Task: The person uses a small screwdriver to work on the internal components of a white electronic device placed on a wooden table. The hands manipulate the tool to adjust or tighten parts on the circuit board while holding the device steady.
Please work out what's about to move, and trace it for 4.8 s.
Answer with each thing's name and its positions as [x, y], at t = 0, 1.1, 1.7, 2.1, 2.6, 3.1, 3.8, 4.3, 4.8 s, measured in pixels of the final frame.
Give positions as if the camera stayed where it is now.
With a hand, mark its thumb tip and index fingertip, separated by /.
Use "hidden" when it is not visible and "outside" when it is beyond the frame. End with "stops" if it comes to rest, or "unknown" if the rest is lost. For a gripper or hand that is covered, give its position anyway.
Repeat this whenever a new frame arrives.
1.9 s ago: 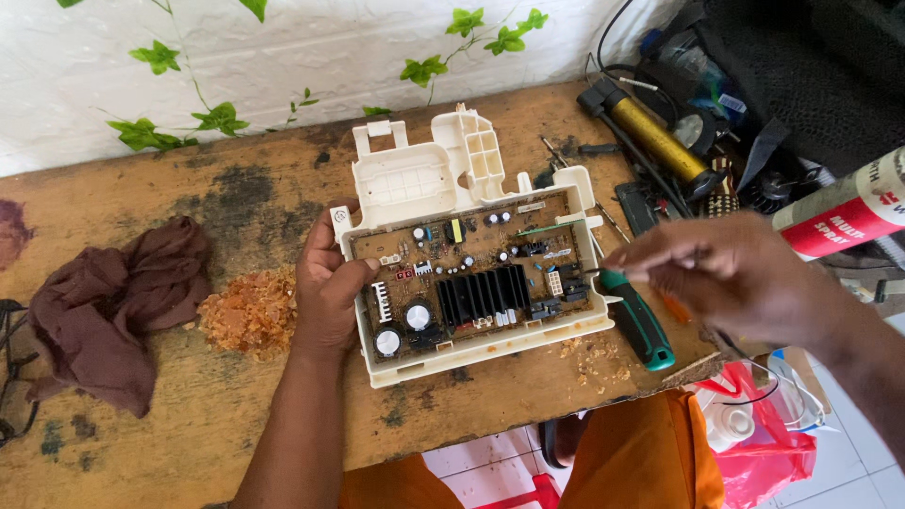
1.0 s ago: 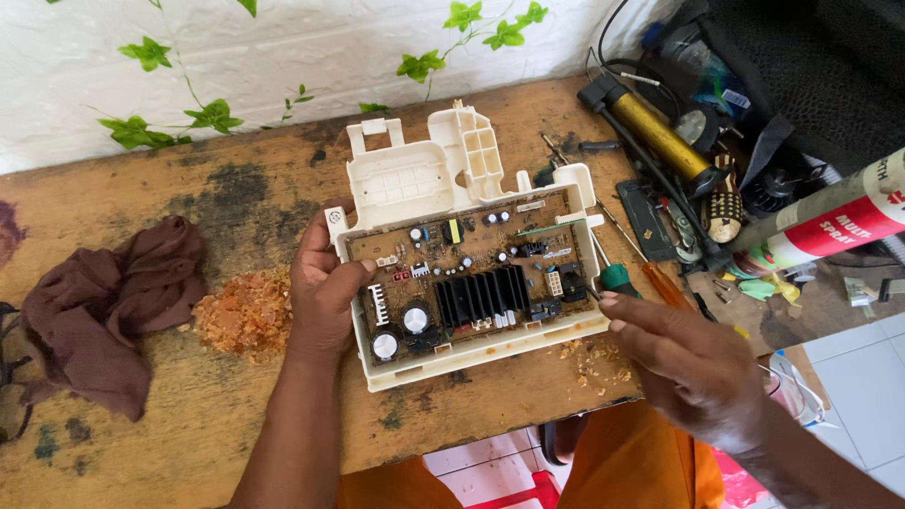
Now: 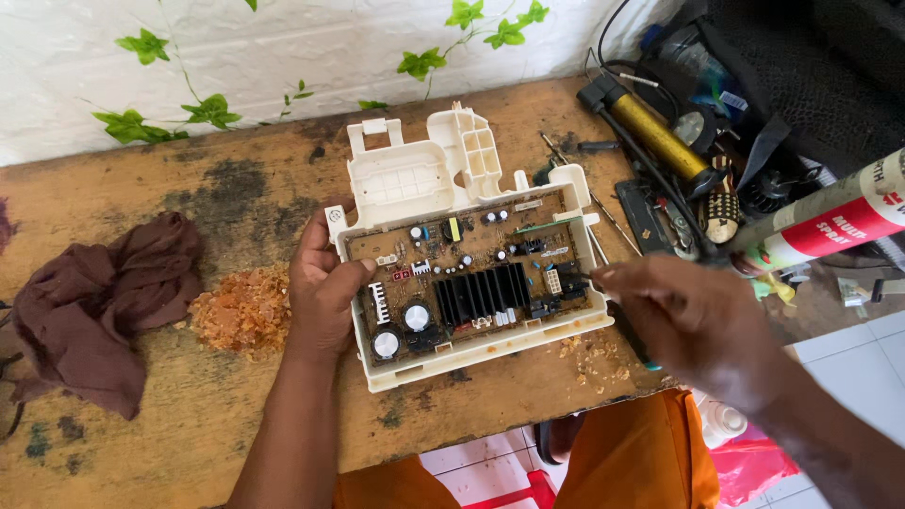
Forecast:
thin metal screwdriver tool: [601, 281] [674, 239] [609, 280] [651, 281] [617, 261] [593, 293] [620, 296] [653, 262] [614, 265]
right hand: [615, 296]/[604, 293] [663, 255]/[651, 247] [646, 315]/[631, 301] [662, 298]/[652, 283] [632, 273]/[591, 269] [627, 331]/[605, 324] [640, 326]/[637, 321] [652, 286]/[632, 259] [620, 279]/[600, 274]

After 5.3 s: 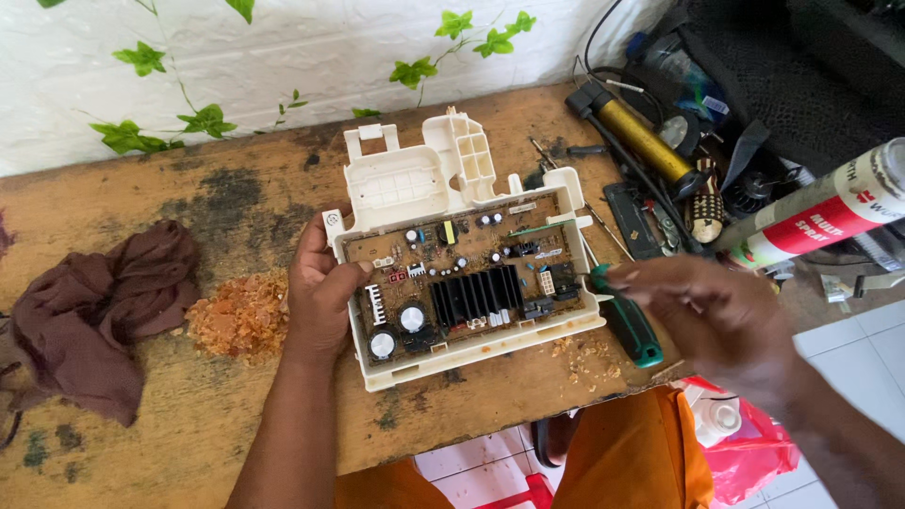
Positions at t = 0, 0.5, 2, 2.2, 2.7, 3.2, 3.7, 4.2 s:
thin metal screwdriver tool: [608, 287] [660, 277] [596, 296] [597, 294] [636, 276] [582, 299] [613, 234] [622, 214]
right hand: [641, 300]/[625, 291] [639, 298]/[640, 274] [632, 328]/[610, 314] [632, 323]/[613, 315] [626, 286]/[623, 282] [594, 347]/[598, 326] [599, 242]/[600, 254] [612, 206]/[614, 214]

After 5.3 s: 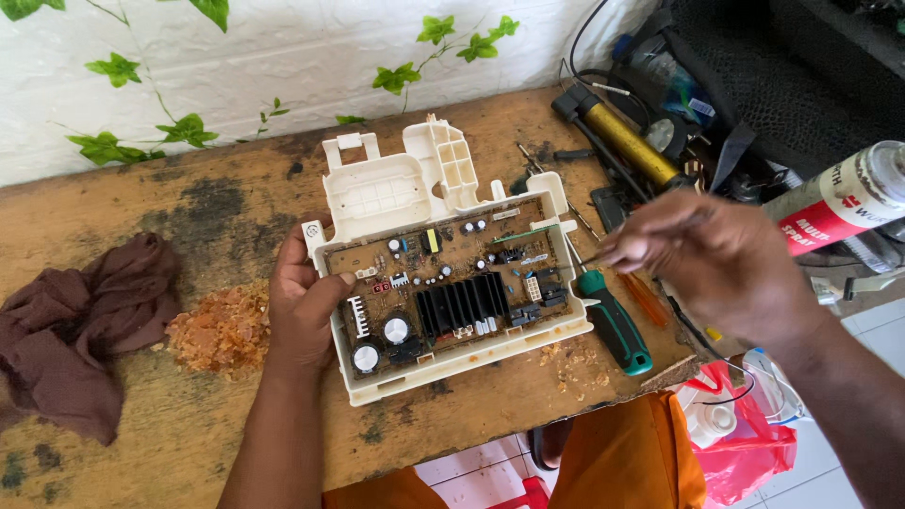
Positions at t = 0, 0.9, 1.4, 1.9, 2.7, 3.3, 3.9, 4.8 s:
thin metal screwdriver tool: [636, 240] [610, 246] [578, 301] [603, 271] [574, 297] [590, 227] [604, 217] [613, 286]
right hand: [634, 250]/[626, 244] [592, 258]/[583, 255] [625, 374]/[588, 331] [596, 278]/[585, 272] [601, 326]/[583, 314] [578, 232]/[569, 237] [593, 201]/[587, 209] [599, 292]/[598, 294]

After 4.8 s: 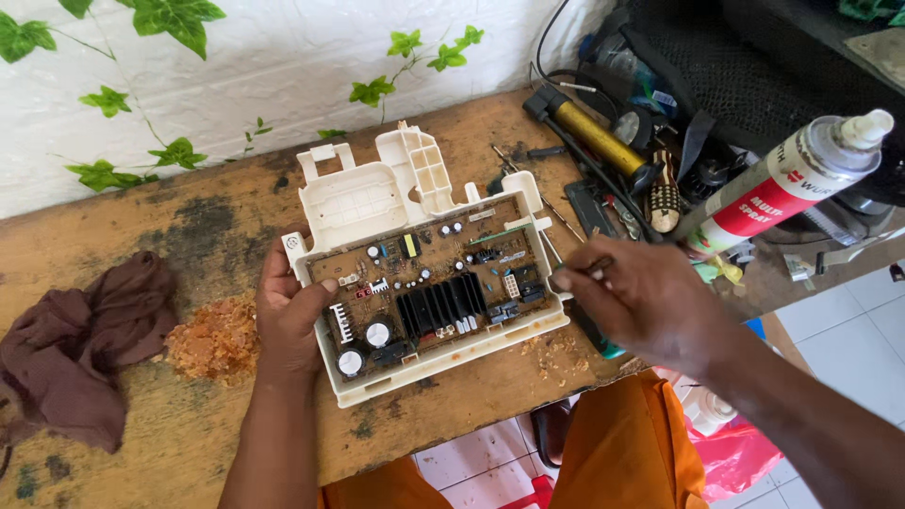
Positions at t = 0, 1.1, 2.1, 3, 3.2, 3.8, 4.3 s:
thin metal screwdriver tool: [580, 271] [556, 292] [613, 350] [578, 309] [599, 300] [617, 297] [603, 254]
right hand: [568, 279]/[567, 281] [561, 290]/[568, 288] [605, 357]/[592, 346] [575, 320]/[566, 318] [593, 310]/[583, 305] [600, 305]/[593, 301] [582, 261]/[578, 279]

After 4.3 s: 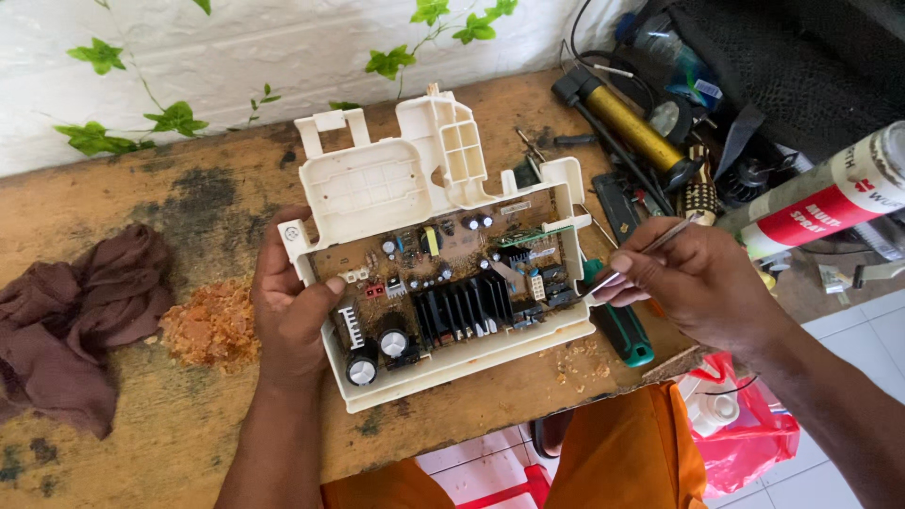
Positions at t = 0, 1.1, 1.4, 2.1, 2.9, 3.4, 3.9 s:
thin metal screwdriver tool: [639, 254] [621, 320] [581, 326] [571, 332] [525, 343] [555, 325] [561, 336]
right hand: [615, 261]/[608, 280] [615, 329]/[607, 320] [638, 369]/[619, 360] [617, 357]/[595, 363] [565, 356]/[554, 355] [554, 322]/[545, 324] [583, 331]/[569, 334]

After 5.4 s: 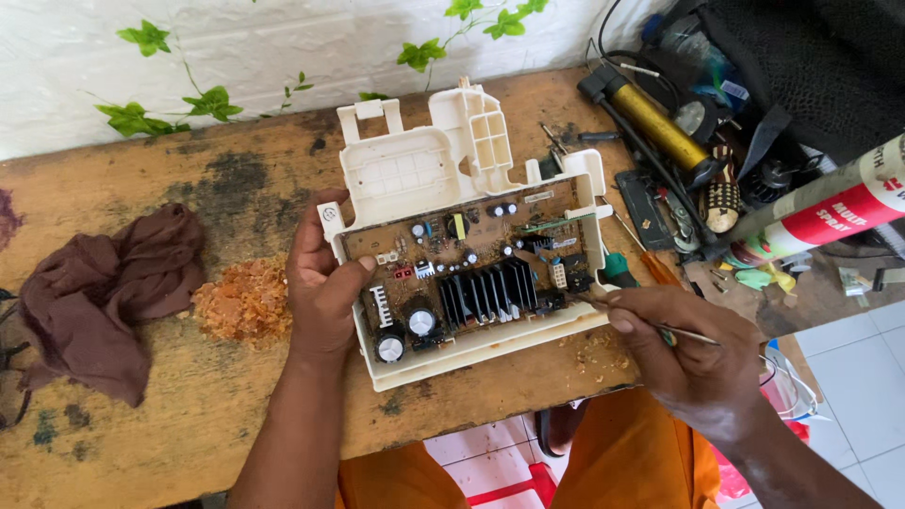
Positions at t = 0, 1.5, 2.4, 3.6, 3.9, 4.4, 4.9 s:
white plastic housing with circuit board: [477, 271] [460, 270] [455, 270] [462, 267] [466, 268] stops
thin metal screwdriver tool: [648, 322] [546, 301] hidden [595, 270] [590, 258] [571, 219] [640, 222]
left hand: [367, 264]/[345, 199] [357, 262]/[323, 196] [359, 261]/[322, 193] [359, 261]/[323, 195] [362, 264]/[326, 197] [362, 263]/[326, 197] [367, 264]/[341, 199]
right hand: [618, 312]/[610, 305] [558, 292]/[560, 303] [553, 308]/[543, 300] [584, 265]/[582, 268] [590, 252]/[586, 258] [559, 223]/[551, 227] [613, 241]/[620, 265]

